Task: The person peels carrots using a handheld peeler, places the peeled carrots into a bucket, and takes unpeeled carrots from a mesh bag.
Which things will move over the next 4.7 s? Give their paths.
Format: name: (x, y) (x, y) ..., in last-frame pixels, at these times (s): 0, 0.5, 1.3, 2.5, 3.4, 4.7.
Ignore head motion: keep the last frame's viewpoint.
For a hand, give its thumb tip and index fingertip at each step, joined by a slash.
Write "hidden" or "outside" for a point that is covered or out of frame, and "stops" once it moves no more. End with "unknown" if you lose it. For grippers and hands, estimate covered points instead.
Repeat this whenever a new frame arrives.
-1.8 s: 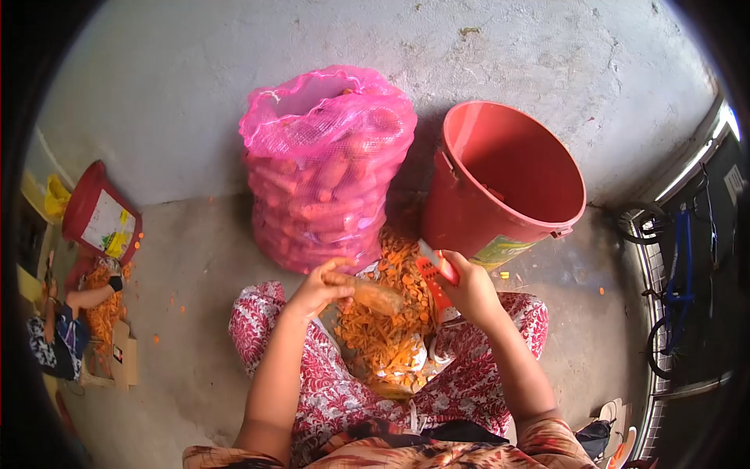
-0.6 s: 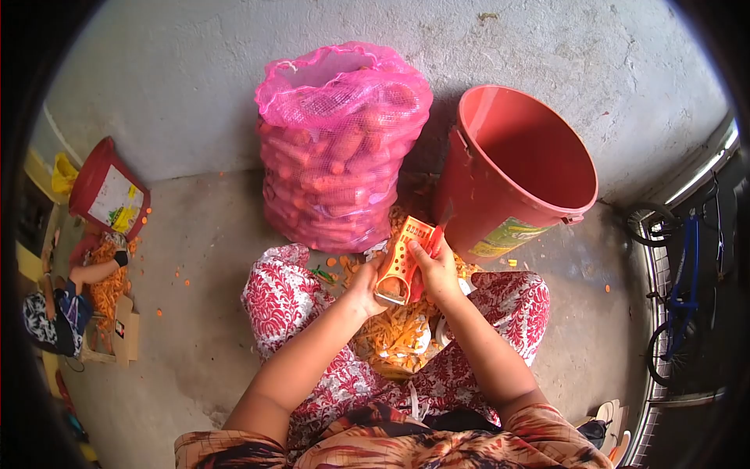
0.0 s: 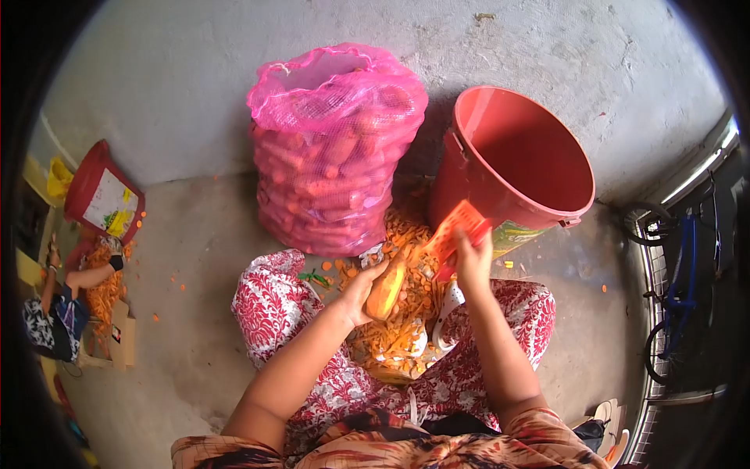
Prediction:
carrot: (387, 287) (386, 298) (383, 305) (383, 305) (390, 291) (384, 306)
orange plastic peeler: (450, 236) (404, 274) (412, 269) (414, 268) (475, 226) (404, 275)
red-handled knife: (455, 260) (436, 259) (442, 256) (448, 257) (500, 237) (437, 257)
right hand: (456, 228)/(462, 223) (412, 259)/(415, 246) (417, 255)/(423, 241) (420, 256)/(426, 243) (489, 219)/(495, 218) (413, 256)/(419, 242)

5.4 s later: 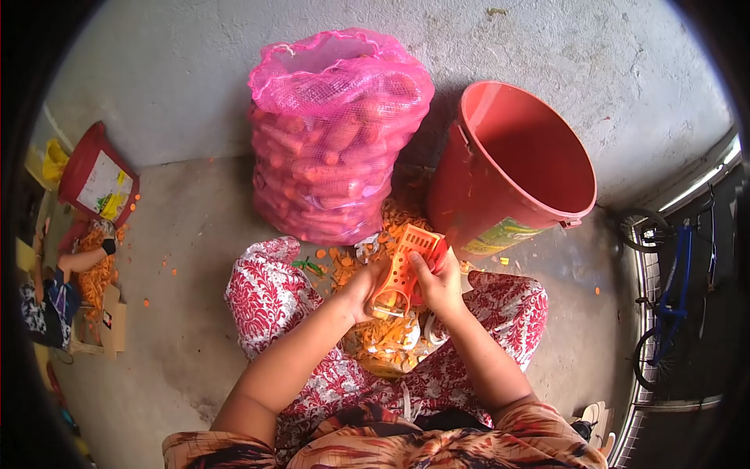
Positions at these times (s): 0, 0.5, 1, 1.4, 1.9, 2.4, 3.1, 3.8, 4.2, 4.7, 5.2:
carrot: (383, 298) (388, 285) (386, 291) (383, 282) (383, 293) (384, 291) (387, 297) (390, 296) (383, 301) (380, 288) (384, 294)
orange plastic peeler: (403, 270) (461, 228) (421, 249) (436, 242) (402, 267) (434, 246) (443, 239) (460, 231) (435, 247) (417, 256) (399, 266)
red-handled knife: (437, 253) (487, 234) (450, 240) (466, 240) (434, 250) (465, 240) (474, 234) (490, 228) (468, 236) (452, 242) (433, 247)
left hand: (386, 255)/(408, 265) (386, 254)/(404, 266) (387, 260)/(406, 273) (382, 254)/(403, 264) (386, 262)/(406, 272) (384, 259)/(404, 270) (392, 264)/(409, 290) (392, 265)/(407, 293) (390, 266)/(407, 295) (380, 252)/(401, 263) (382, 251)/(404, 262)
right hand: (413, 254)/(417, 242) (469, 221)/(475, 217) (430, 237)/(438, 232) (445, 228)/(450, 221) (414, 248)/(419, 240) (443, 231)/(449, 228) (454, 224)/(459, 222) (472, 216)/(474, 214) (446, 228)/(452, 222) (430, 237)/(432, 232) (409, 248)/(414, 239)

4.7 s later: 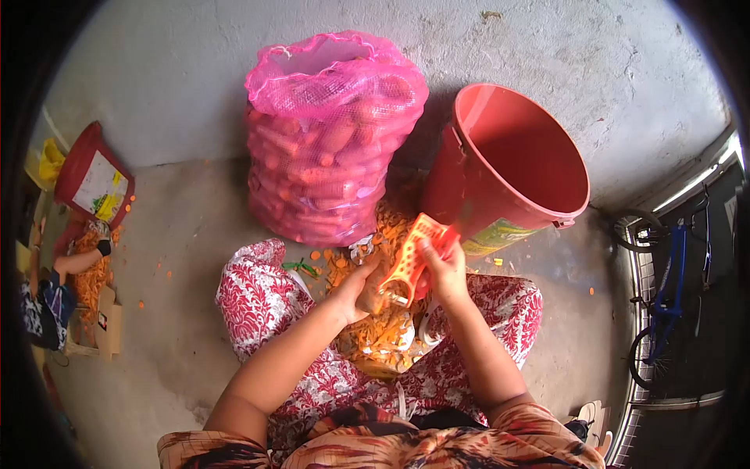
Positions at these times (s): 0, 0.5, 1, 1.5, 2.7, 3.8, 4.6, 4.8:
orange plastic peeler: (411, 258) (394, 268) (432, 239) (393, 268) (405, 259) (449, 225) (462, 227) (428, 247)
red-handled knife: (446, 244) (428, 249) (463, 236) (428, 250) (439, 245) (476, 229) (490, 227) (463, 238)
left hand: (375, 255)/(396, 265) (377, 253)/(399, 264) (379, 255)/(397, 268) (379, 257)/(397, 262) (378, 257)/(397, 261) (395, 311)/(400, 294) (394, 311)/(402, 293) (390, 304)/(400, 290)
right hand: (424, 239)/(427, 234) (404, 250)/(409, 241) (443, 226)/(449, 223) (400, 252)/(405, 239) (419, 242)/(426, 237) (459, 219)/(467, 218) (476, 213)/(479, 212) (440, 232)/(443, 222)

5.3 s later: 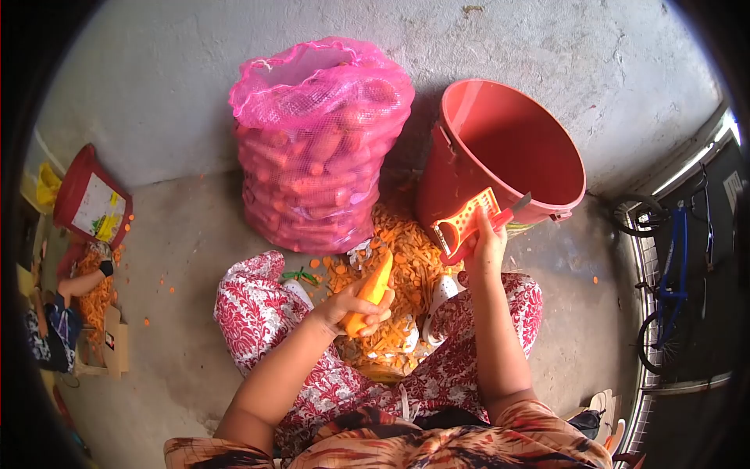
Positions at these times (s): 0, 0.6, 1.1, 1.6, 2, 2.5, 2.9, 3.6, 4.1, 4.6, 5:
carrot: (370, 292) (367, 292) (367, 283) (376, 285) (389, 287) (361, 272) (363, 268) (388, 278) (397, 289) (364, 260) (367, 271)
orange plastic peeler: (465, 220) (460, 224) (455, 226) (439, 232) (474, 219) (403, 303) (396, 310) (383, 312) (402, 262) (400, 291) (401, 303)
red-handled knife: (499, 219) (492, 223) (486, 224) (471, 228) (506, 217) (397, 275) (393, 287) (403, 271) (412, 258) (404, 270) (397, 280)
left hand: (376, 309)/(392, 287) (367, 312)/(390, 283) (378, 282)/(374, 266) (389, 288)/(391, 288) (397, 307)/(397, 292) (358, 283)/(353, 269) (366, 280)/(358, 267) (397, 290)/(401, 253) (396, 311)/(391, 294) (373, 275)/(355, 248) (375, 284)/(365, 261)
right hand: (481, 208)/(482, 212) (474, 212)/(476, 216) (469, 215)/(470, 217) (454, 217)/(456, 216) (491, 210)/(495, 206) (404, 290)/(400, 284) (394, 302)/(398, 299) (380, 283)/(374, 273) (401, 268)/(412, 262) (401, 280)/(405, 273) (399, 297)/(399, 288)

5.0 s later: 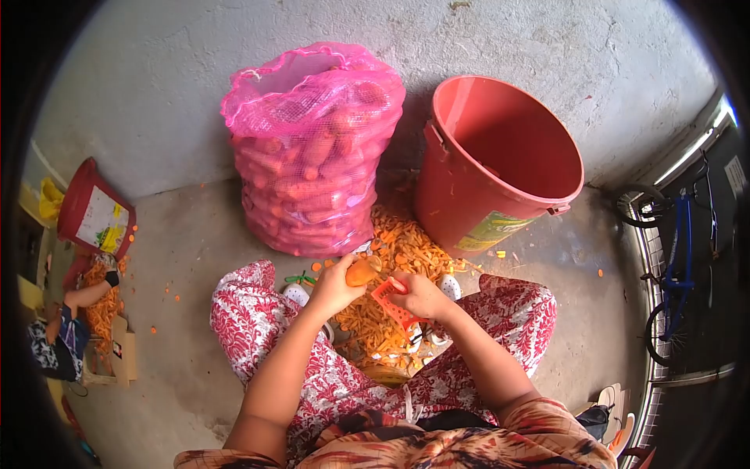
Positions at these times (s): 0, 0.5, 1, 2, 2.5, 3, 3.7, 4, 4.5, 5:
carrot: (361, 273) (366, 274) (366, 274) (368, 277) (372, 261) (383, 274) (385, 291) (385, 286) (382, 280) (381, 290)
orange plastic peeler: (396, 305) (394, 307) (389, 312) (395, 316) (419, 249) (446, 229) (464, 219) (426, 246) (433, 238) (456, 220)
red-handled knife: (391, 281) (390, 281) (389, 286) (389, 280) (440, 240) (471, 233) (494, 222) (460, 233) (466, 224) (485, 219)
left hand: (369, 286)/(359, 264) (368, 285)/(359, 272) (362, 285)/(358, 266) (373, 298)/(369, 275) (375, 275)/(365, 247) (388, 286)/(381, 266) (392, 305)/(390, 280) (395, 301)/(392, 278) (391, 292)/(384, 271) (388, 300)/(383, 280)
right hand: (393, 299)/(394, 290) (390, 300)/(392, 291) (385, 304)/(387, 295) (384, 289)/(393, 285) (432, 242)/(439, 244) (459, 229)/(463, 228) (477, 210)/(478, 210) (440, 228)/(438, 223) (446, 219)/(444, 217) (464, 208)/(462, 208)

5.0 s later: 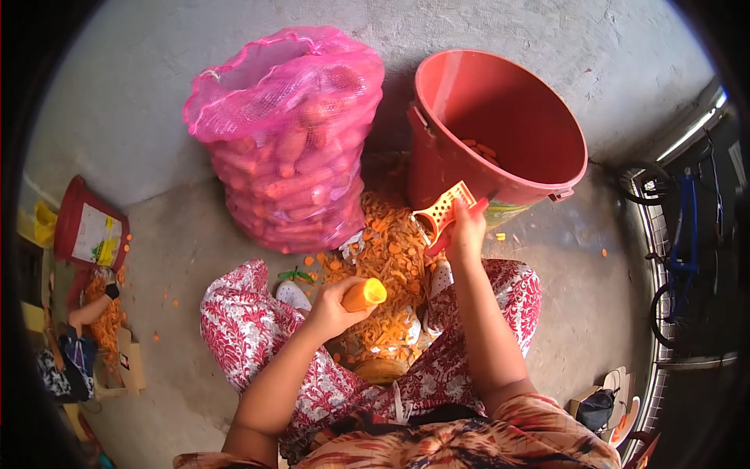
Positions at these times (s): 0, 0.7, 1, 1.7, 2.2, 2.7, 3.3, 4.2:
carrot: (363, 294) (364, 292) (369, 288) (363, 282) (341, 280) (339, 290) (433, 231) hidden
orange plastic peeler: (443, 212) (448, 209) (412, 238) (397, 240) (409, 225) (387, 279) (382, 323) (356, 306)
red-handled knife: (476, 210) (481, 207) (450, 225) (429, 221) (433, 214) (385, 258) (396, 274) (411, 297)
left hand: (372, 305)/(365, 283) (373, 304)/(366, 285) (375, 304)/(367, 283) (372, 300)/(365, 280) (355, 296)/(348, 276) (329, 265)/(354, 287) (440, 250)/(428, 229) (257, 108)/(251, 99)
right hand: (451, 199)/(450, 199) (462, 199)/(462, 197) (428, 218)/(429, 214) (410, 219)/(409, 214) (419, 214)/(425, 210) (387, 270)/(393, 260) (380, 319)/(382, 314) (367, 306)/(365, 297)

